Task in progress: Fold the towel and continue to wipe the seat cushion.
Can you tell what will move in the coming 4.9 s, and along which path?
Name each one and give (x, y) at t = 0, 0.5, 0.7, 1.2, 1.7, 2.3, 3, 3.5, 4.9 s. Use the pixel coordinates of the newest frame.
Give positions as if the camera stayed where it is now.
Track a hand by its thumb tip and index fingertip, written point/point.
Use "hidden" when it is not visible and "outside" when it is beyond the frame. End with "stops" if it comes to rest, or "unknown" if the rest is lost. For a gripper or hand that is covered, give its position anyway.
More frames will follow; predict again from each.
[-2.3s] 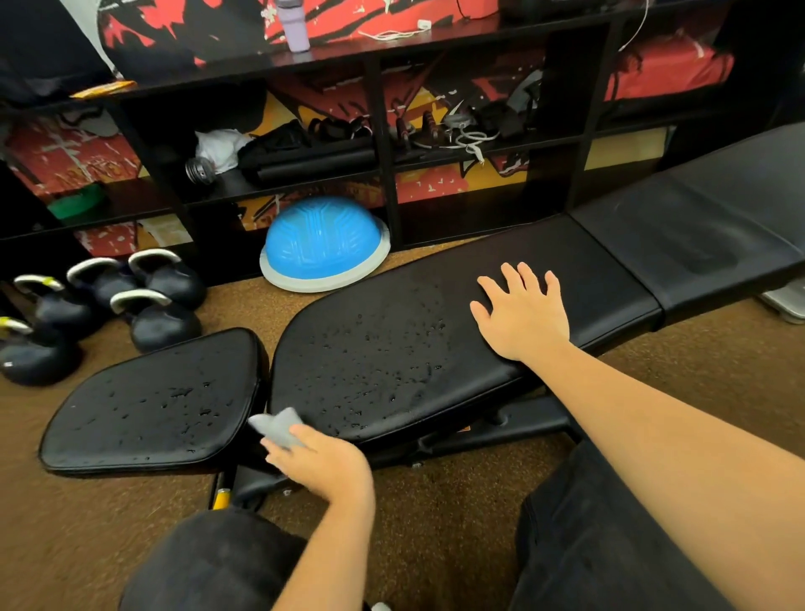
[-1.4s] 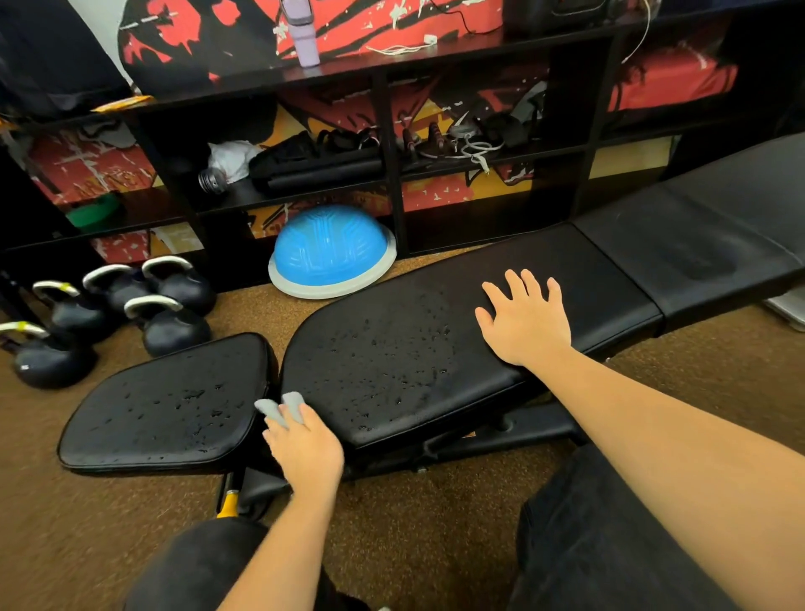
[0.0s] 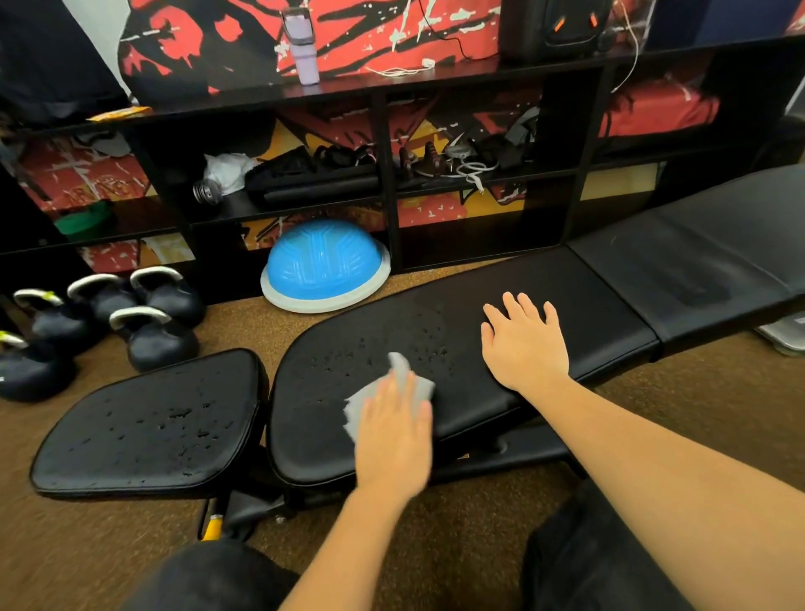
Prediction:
gray towel: (389, 401) (443, 427) (427, 442) (466, 438) (326, 480) (295, 426) (295, 384) (313, 331) (318, 325)
left hand: (421, 396)/(408, 357) (470, 461)/(477, 409) (421, 482)/(454, 438) (451, 480)/(476, 443) (298, 506)/(316, 503) (325, 420)/(310, 402) (312, 389)/(301, 379) (319, 336)/(308, 322) (337, 323)/(333, 308)

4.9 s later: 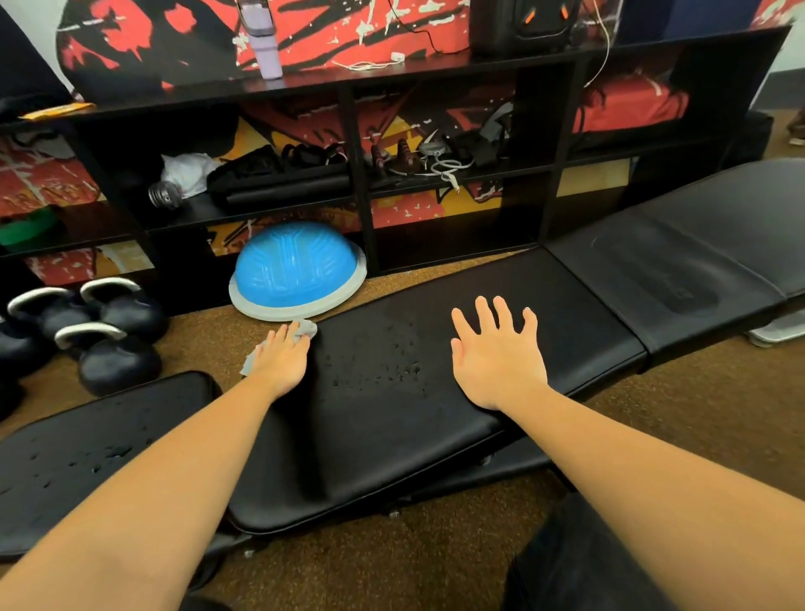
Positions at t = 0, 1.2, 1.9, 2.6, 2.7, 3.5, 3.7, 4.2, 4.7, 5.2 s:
gray towel: (280, 343) (278, 363) (306, 395) (335, 364) (342, 403) (347, 316) (374, 307) (344, 313) (374, 304) (287, 335)
left hand: (300, 339)/(297, 323) (305, 356)/(294, 337) (333, 394)/(324, 362) (359, 376)/(354, 341) (366, 425)/(367, 382) (368, 314)/(370, 290) (388, 310)/(385, 284) (357, 315)/(356, 297) (411, 301)/(388, 282) (291, 334)/(279, 343)

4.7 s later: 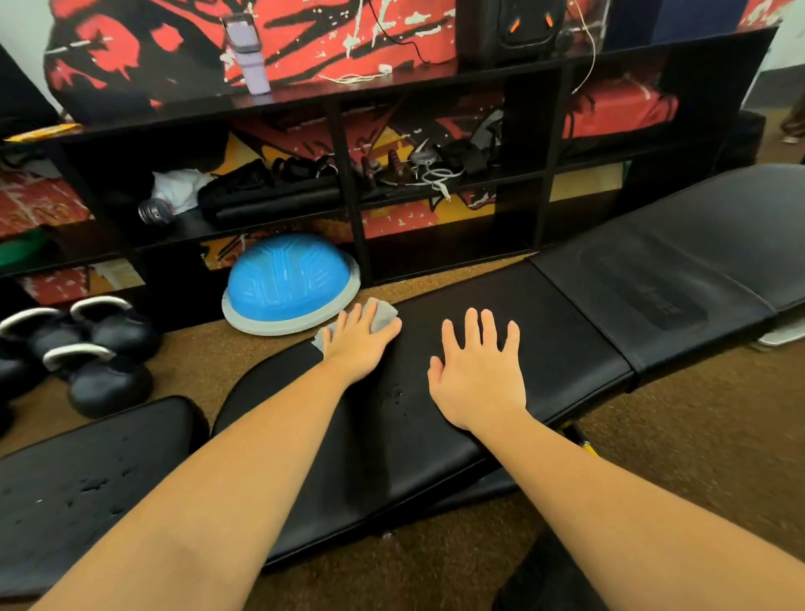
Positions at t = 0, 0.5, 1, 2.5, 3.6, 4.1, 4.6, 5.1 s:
gray towel: (357, 324) (270, 357) (294, 450) (346, 400) (339, 389) (387, 362) (292, 368) (383, 449)
left hand: (395, 320)/(372, 300) (273, 356)/(263, 365) (316, 468)/(310, 426) (376, 398)/(364, 366) (356, 400)/(351, 364) (411, 378)/(411, 340) (302, 380)/(296, 355) (402, 487)/(417, 437)

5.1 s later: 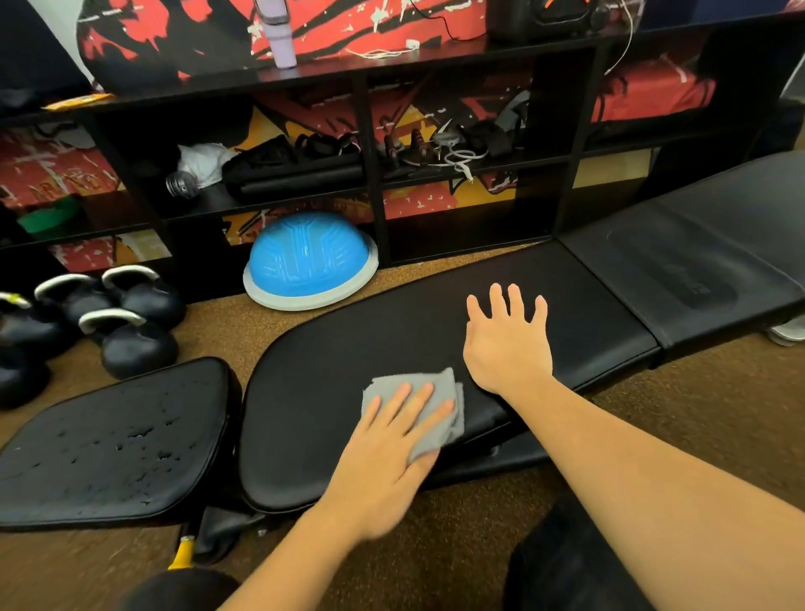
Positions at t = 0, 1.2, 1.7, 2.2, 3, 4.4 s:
gray towel: (414, 407) (427, 454) (528, 317) (466, 328) (439, 359) (550, 342)
left hand: (431, 442)/(447, 397) (405, 418)/(436, 418) (406, 410)/(426, 405) (379, 411)/(382, 394) (375, 415)/(374, 405) (371, 419)/(370, 405)
right hand: (472, 325)/(476, 292) (427, 417)/(444, 373) (521, 285)/(515, 295) (428, 348)/(445, 320) (422, 393)/(418, 349) (535, 383)/(534, 354)

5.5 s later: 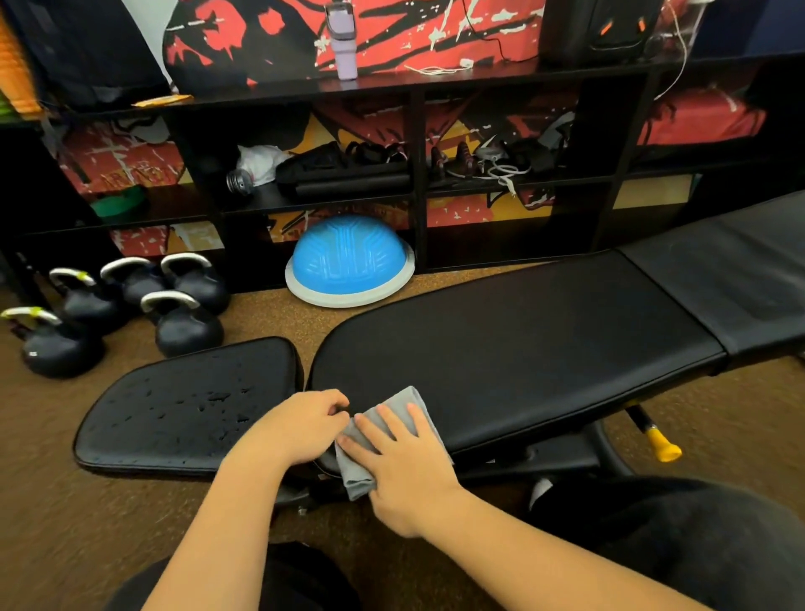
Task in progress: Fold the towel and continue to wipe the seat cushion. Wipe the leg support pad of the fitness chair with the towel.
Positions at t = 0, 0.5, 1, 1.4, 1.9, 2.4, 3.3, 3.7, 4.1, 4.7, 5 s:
gray towel: (384, 441) (361, 428) (384, 388) (329, 387) (225, 306) (288, 388) (288, 360) (281, 384) (261, 434) (266, 385) (244, 437)
left hand: (345, 410)/(350, 398) (311, 407)/(324, 400) (350, 338)/(392, 360) (346, 363)/(353, 371) (220, 331)/(211, 320) (309, 402)/(307, 380) (307, 377)/(305, 377) (304, 401)/(308, 391) (273, 476)/(298, 462) (274, 393)/(277, 365) (247, 464)/(273, 427)
right hand: (363, 477)/(342, 430) (344, 463)/(332, 434) (372, 374)/(369, 368) (338, 386)/(337, 363) (326, 399)/(330, 372) stops

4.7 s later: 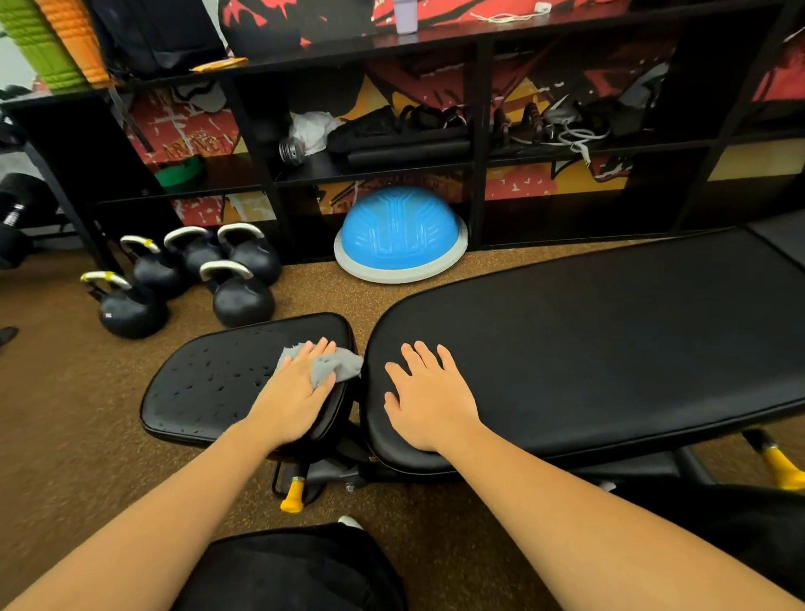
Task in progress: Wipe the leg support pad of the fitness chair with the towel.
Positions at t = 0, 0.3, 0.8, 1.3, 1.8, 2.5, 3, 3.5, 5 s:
gray towel: (322, 364) (301, 420) (235, 442) (233, 427) (167, 391) (256, 313) (250, 325) (222, 325) (295, 339)
left hand: (331, 373)/(333, 344) (305, 448)/(330, 411) (245, 455)/(244, 416) (251, 439)/(249, 404) (171, 398)/(170, 389) (256, 316)/(243, 323) (259, 327)/(272, 322) (228, 331)/(218, 339) (304, 356)/(303, 348)

